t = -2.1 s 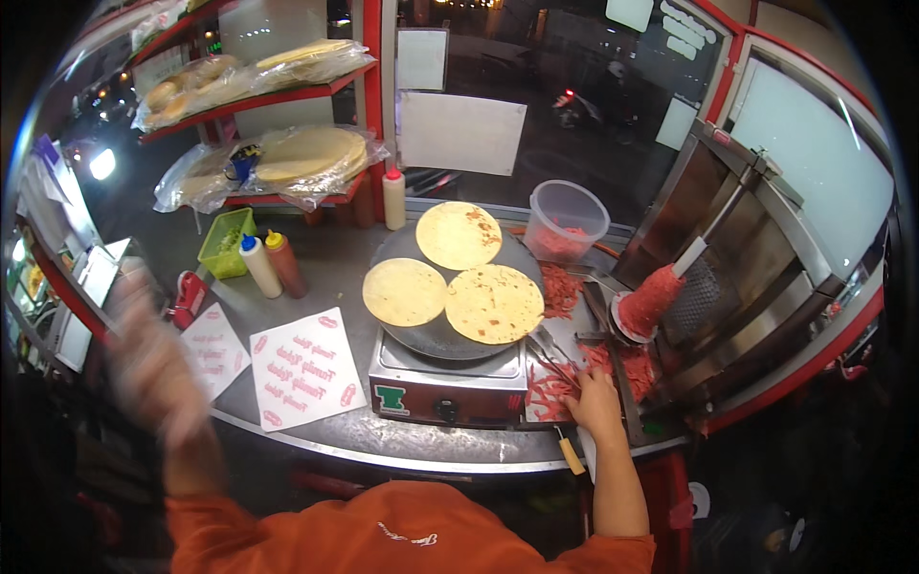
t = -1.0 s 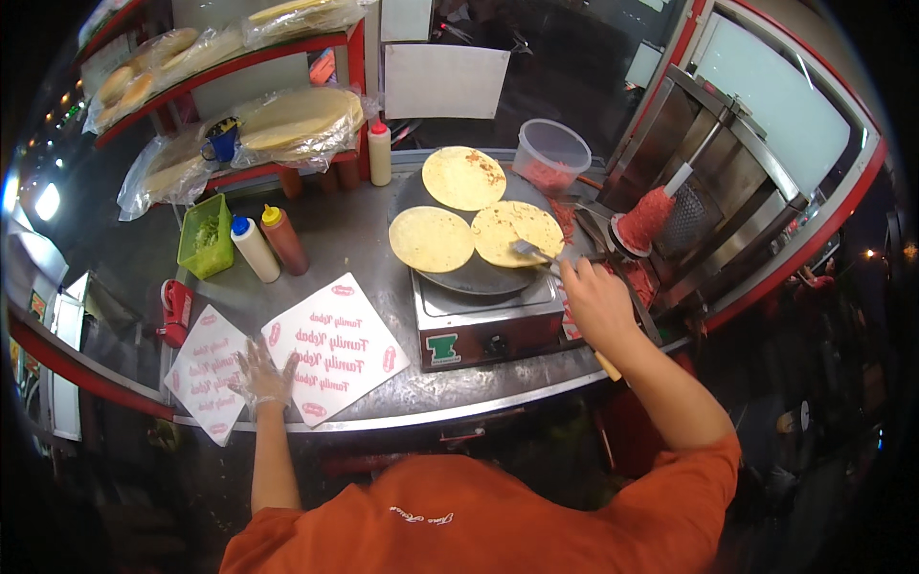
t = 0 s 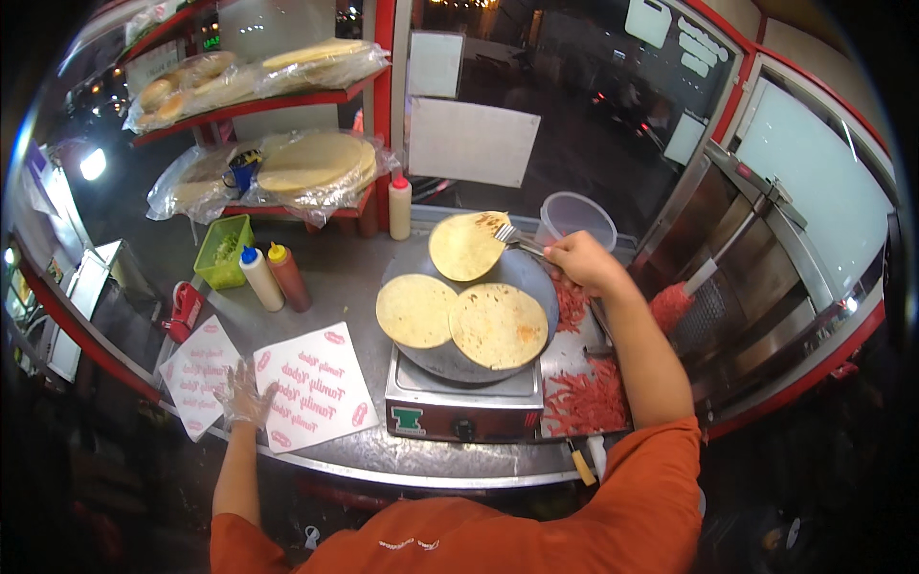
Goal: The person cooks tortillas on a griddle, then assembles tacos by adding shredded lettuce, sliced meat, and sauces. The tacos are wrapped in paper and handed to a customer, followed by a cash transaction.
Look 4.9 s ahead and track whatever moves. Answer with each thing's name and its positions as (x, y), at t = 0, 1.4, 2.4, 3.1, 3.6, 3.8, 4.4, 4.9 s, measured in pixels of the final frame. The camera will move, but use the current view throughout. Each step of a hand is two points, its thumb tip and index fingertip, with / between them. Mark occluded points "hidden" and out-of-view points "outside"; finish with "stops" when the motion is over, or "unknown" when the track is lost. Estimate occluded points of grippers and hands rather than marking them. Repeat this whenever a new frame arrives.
metal tongs: (528, 245) (466, 249) (522, 333) (385, 405) (444, 441) (435, 449) (429, 458) (444, 452)
left hand: (278, 387)/(249, 360) (277, 386)/(248, 359) (279, 384)/(253, 359) (272, 371)/(250, 347) (261, 378)/(243, 359) stops
right hand: (544, 250)/(554, 272) (476, 265)/(480, 253) (522, 361)/(536, 342) (401, 443)/(407, 412) (461, 467)/(462, 439) (456, 478)/(454, 447) (452, 486)/(451, 455) (459, 477)/(465, 448)

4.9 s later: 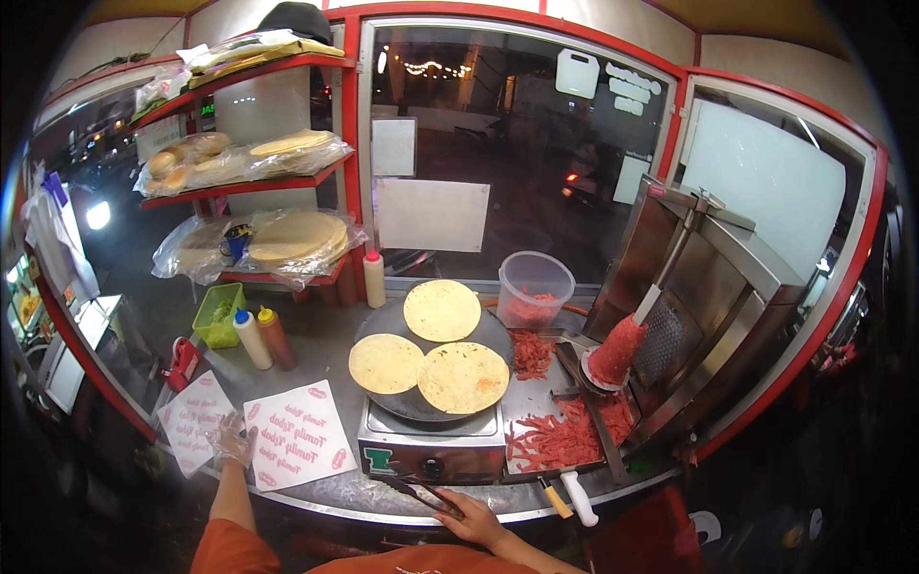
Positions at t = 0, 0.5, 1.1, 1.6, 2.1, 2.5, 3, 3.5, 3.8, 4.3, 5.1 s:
metal tongs: (419, 494) (439, 493) (486, 356) (475, 399) (460, 382) (501, 331) (386, 366) (480, 364) (480, 305) (500, 320) (494, 363)
large brown-speckled tortilla: (464, 377) (464, 377) (464, 377) (454, 366) (445, 355) (459, 374) stops
small pale tortilla: (386, 363) (386, 363) (386, 363) (386, 363) (386, 363) (386, 363) (378, 344) (397, 360) stops
right hand: (435, 518)/(439, 489) (439, 512)/(448, 486) (500, 386)/(508, 368) (513, 427)/(503, 403) (494, 408)/(489, 390) (516, 362)/(519, 342) (413, 391)/(410, 373) (512, 375)/(511, 385) (486, 315)/(488, 322) (514, 320)/(518, 332) (509, 381)/(516, 370)

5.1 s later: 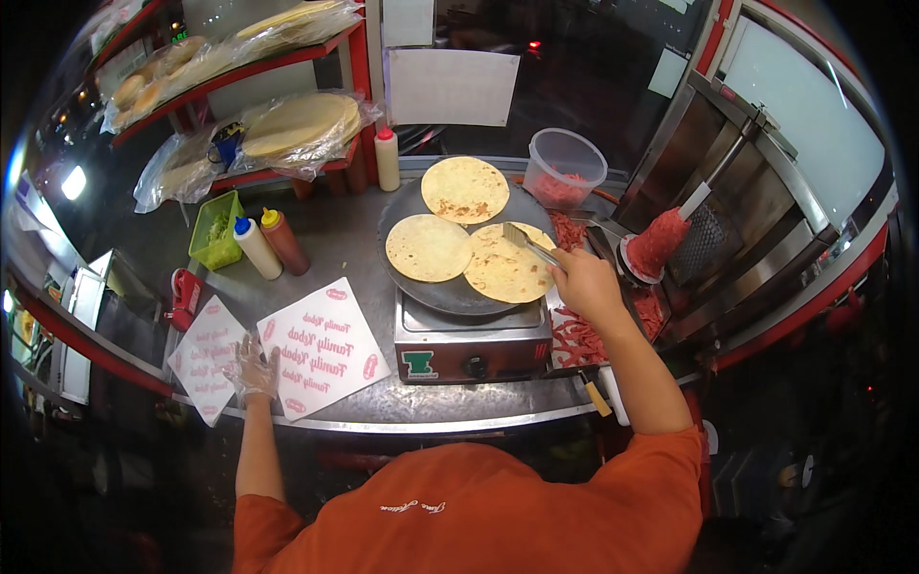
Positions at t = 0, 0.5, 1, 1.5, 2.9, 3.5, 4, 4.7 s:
metal tongs: (534, 247) (529, 254) (521, 250) (539, 236) (571, 222) (548, 270) (562, 264) (378, 355)
large brown-speckled tortilla: (510, 263) (510, 263) (510, 263) (517, 260) (510, 220) (518, 244) (506, 250) (320, 348)
left hand: (277, 350)/(254, 333) (279, 351)/(255, 336) (278, 351)/(254, 334) (274, 351)/(250, 335) (301, 368)/(291, 346) (297, 368)/(291, 350) (304, 371)/(296, 348) (299, 364)/(294, 345)
right hand: (551, 267)/(557, 255) (544, 272)/(550, 263) (540, 251)/(548, 267) (561, 240)/(569, 261) (585, 254)/(590, 241) (578, 308)/(574, 277) (582, 277)/(583, 296) (379, 386)/(394, 368)

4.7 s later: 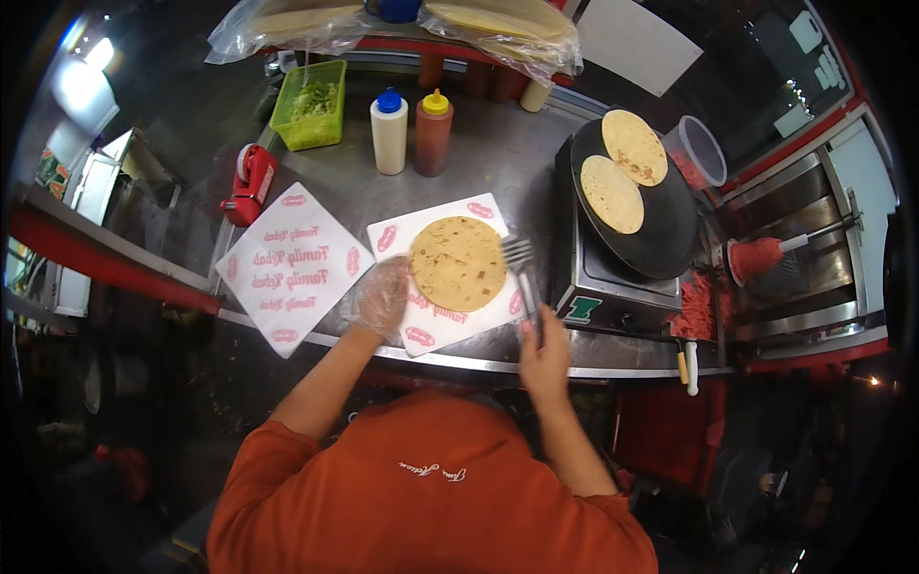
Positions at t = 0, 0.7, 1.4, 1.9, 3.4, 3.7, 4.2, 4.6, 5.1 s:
metal tongs: (527, 290) (655, 225) (674, 170) (655, 157) (516, 355) (486, 320) (515, 302) (489, 279) (513, 311)
tortilla with a browned edge: (635, 146) (635, 146) (628, 147) (613, 151) stops
small pale tortilla: (612, 194) (615, 179) (664, 224) stops
handful of shredded lettuce: hidden hidden hidden hidden hidden (323, 118) (355, 158) (457, 263) (463, 264)
left hand: (410, 281)/(406, 259) (412, 291)/(406, 271) (515, 407)/(518, 394) (469, 429)/(467, 424) (312, 116)/(311, 113) (331, 127)/(329, 118) (366, 151)/(362, 145) (443, 288)/(450, 231) (322, 114)/(316, 101)
right hand: (527, 324)/(540, 306) (664, 255)/(669, 239) (682, 182)/(680, 197) (675, 179)/(673, 159) (514, 389)/(529, 370) (498, 358)/(509, 335) (522, 338)/(522, 329) (500, 316)/(511, 290) (508, 348)/(522, 331)

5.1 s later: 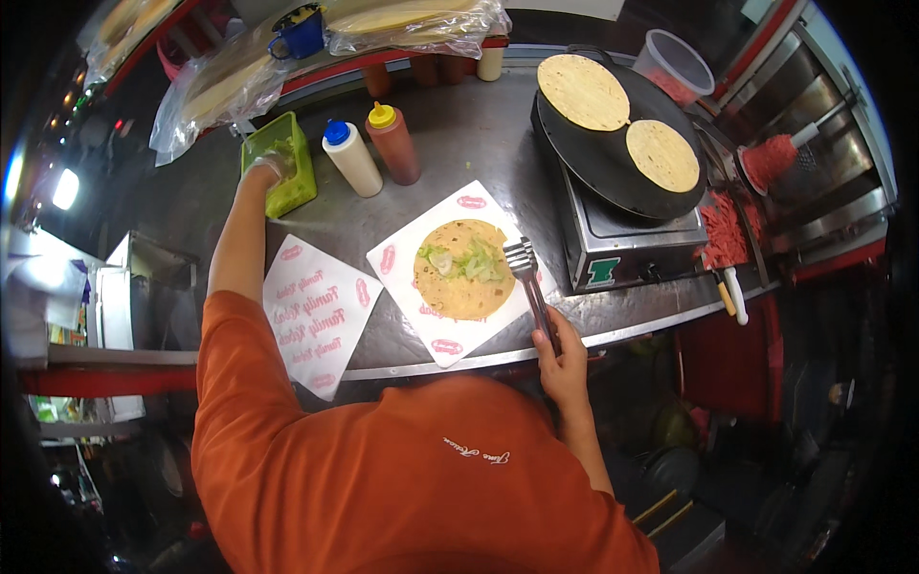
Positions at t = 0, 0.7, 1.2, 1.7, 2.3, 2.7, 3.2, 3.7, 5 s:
metal tongs: (533, 293) (519, 266) (494, 296) (501, 307) (689, 139) (681, 134) (628, 151) (546, 283) (740, 204)
small handful of shredded lettuce: hidden (290, 149) (440, 266) stops
bunch of dark red cooked meat strips: hidden hidden hidden hidden hidden (661, 136) (598, 153) (462, 292) (456, 293)
left hand: (291, 159)/(282, 148) (289, 169)/(290, 157) (428, 266)/(421, 271) (250, 159)/(236, 149) (269, 232)/(252, 216) (301, 297)/(292, 288) (422, 303)/(370, 257) (465, 323)/(448, 268) (448, 296)/(439, 282)
right hand: (538, 332)/(548, 310) (533, 299)/(540, 273) (522, 318)/(514, 309) (531, 331)/(528, 312) (688, 153)/(688, 151) (682, 151)/(679, 144) (666, 191)/(655, 170) (579, 310)/(577, 274) (750, 247)/(745, 231)

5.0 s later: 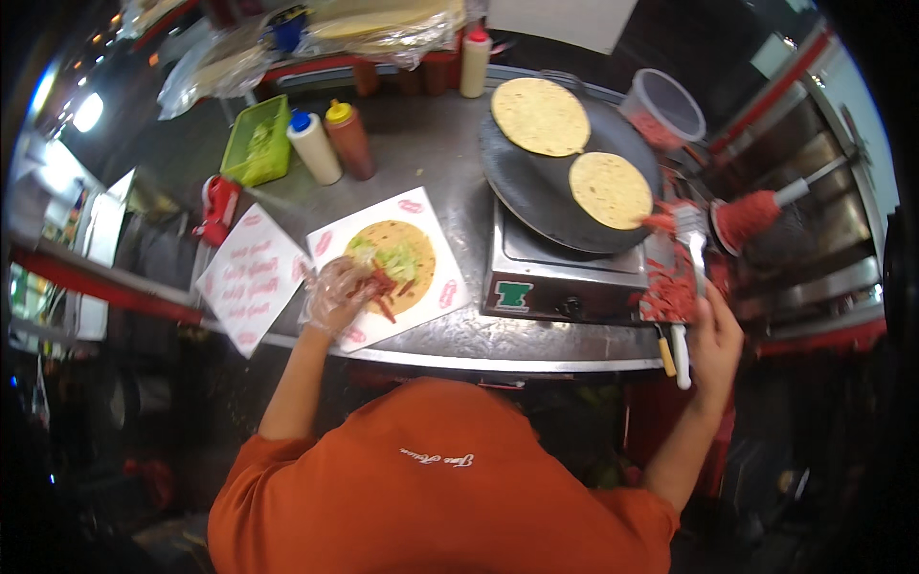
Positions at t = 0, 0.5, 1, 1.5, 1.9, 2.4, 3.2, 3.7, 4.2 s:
metal tongs: (696, 255) (647, 255) (691, 168) (607, 64) (603, 122) (417, 300) (446, 302) (447, 303) (456, 315)
tortilla with a browned edge: (540, 116) (540, 116) (540, 116) (580, 87) (569, 113) stops
bunch of dark red cooked meat strips: (376, 287) (371, 286) (371, 286) (371, 286) (371, 286) (378, 288) (397, 288) stops
bunch of pink-red meat strips: (665, 222) (526, 175) stops
left hand: (374, 289)/(367, 274) (339, 291)/(334, 280) (332, 298)/(323, 287) (329, 295)/(319, 288) (333, 292)/(323, 283) (373, 307)/(364, 278) (382, 291)/(383, 276) (365, 290)/(368, 279) (377, 296)/(382, 285)
right hand: (699, 304)/(698, 286) (675, 286)/(670, 252) (698, 189)/(695, 198) (639, 90)/(638, 98) (625, 138)/(627, 128) (439, 328)/(441, 303) (464, 332)/(468, 311) (465, 337)/(470, 312) (469, 347)/(478, 320)

